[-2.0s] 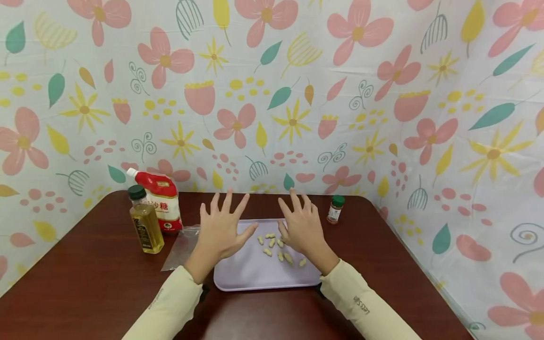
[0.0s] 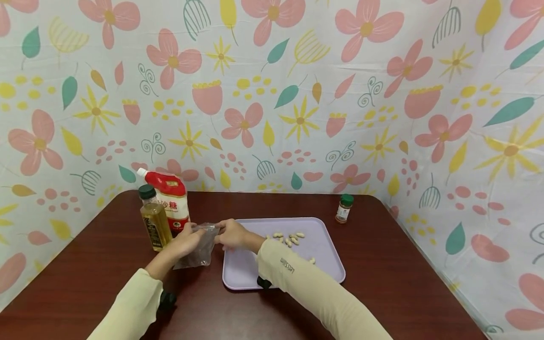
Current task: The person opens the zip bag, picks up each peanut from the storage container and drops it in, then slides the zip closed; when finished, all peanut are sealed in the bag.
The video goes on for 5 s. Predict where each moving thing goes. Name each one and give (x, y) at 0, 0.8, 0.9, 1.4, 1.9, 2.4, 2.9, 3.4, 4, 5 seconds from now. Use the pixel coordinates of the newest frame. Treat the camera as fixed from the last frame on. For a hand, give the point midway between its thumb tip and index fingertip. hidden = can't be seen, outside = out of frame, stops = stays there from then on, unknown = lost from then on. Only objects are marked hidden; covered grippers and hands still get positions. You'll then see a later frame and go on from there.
clear plastic zip bag: (198, 247) (204, 247) (207, 247) (212, 247) (229, 246) (252, 241) (261, 239) (267, 242) stops
peanut in shell: (297, 258) (297, 258) (297, 258) (297, 258) (297, 258) (297, 258) (297, 258) (297, 258) (295, 256) (299, 214)
left hand: (209, 227) (205, 227) (206, 228) (207, 221) (223, 218) (242, 224) (255, 220) (261, 224) stops
right hand: (223, 234) (227, 234) (227, 233) (234, 232) (258, 220) (278, 226) (287, 227) (304, 247) (303, 256) (306, 214)

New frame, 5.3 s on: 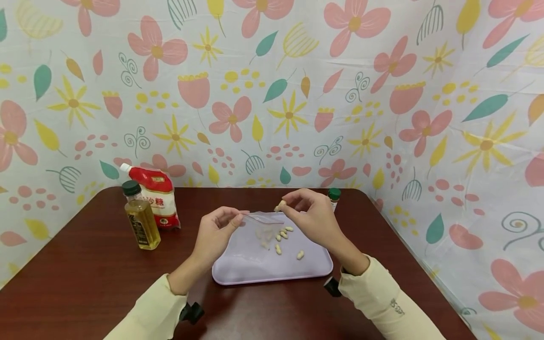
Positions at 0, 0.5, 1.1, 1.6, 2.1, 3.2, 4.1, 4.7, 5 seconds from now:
peanut in shell: (280, 206) (266, 213) (251, 258) stops
peanut in shell: (300, 254) (300, 254) (300, 254) (300, 254) (300, 254) (300, 255) (289, 221) (270, 214) (267, 217)
right hand: (289, 205) (276, 211) (280, 213) (295, 218) (304, 231) (309, 256) (295, 224) (276, 217) (273, 217)

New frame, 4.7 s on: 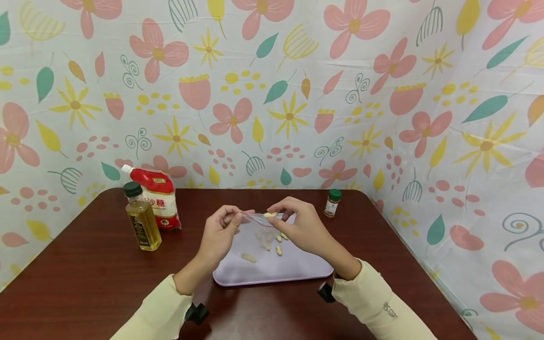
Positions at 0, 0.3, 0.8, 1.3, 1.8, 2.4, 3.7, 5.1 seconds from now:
peanut in shell: (270, 214) (267, 217) (254, 256) (253, 255) (252, 253) (249, 254) (249, 256) (254, 253)
peanut in shell: (280, 250) (280, 250) (280, 250) (280, 250) (280, 250) (279, 251) (281, 211) (264, 210)
right hand: (277, 217) (274, 218) (283, 215) (292, 216) (288, 233) (286, 247) (288, 214) (271, 214)

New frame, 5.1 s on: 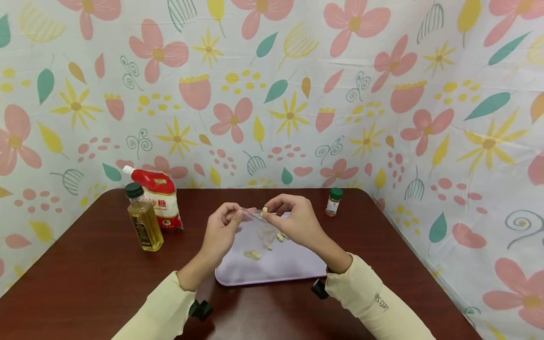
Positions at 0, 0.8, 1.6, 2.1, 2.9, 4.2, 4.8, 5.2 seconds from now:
peanut in shell: (265, 210) (257, 251) stops
peanut in shell: (291, 229) (291, 229) (291, 229) (291, 228) (290, 225) (279, 207) (268, 212) (254, 230)
right hand: (273, 214) (281, 210) (298, 221) (300, 228) (301, 227) (288, 209) (277, 212) (276, 212)

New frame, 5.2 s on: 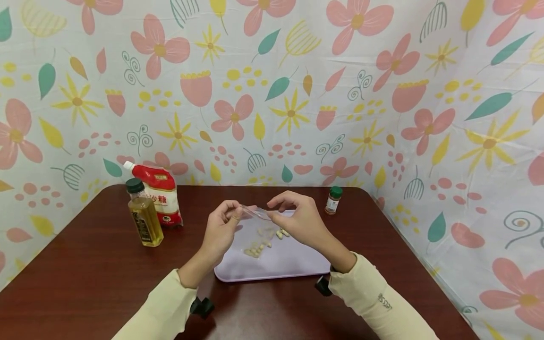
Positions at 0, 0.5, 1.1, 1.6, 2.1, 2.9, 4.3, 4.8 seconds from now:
peanut in shell: (254, 227) (237, 249) stops
peanut in shell: (285, 232) (285, 232) (285, 232) (285, 232) (285, 232) (285, 232) (282, 207) (278, 207)
right hand: (277, 209) (285, 204) (290, 214) (294, 222) (295, 232) (296, 234) (292, 210) (288, 210)

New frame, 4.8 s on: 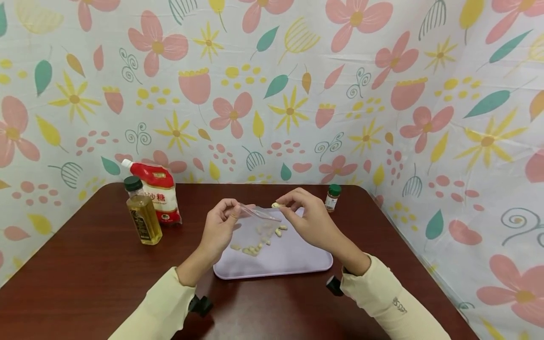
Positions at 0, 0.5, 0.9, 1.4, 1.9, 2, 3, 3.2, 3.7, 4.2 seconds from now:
peanut in shell: (277, 205) (274, 208) (272, 210) (268, 210) (242, 247) stops
right hand: (287, 208) (284, 211) (281, 212) (277, 213) (279, 209) (280, 209) (287, 212) (288, 215) (289, 221) (288, 223)

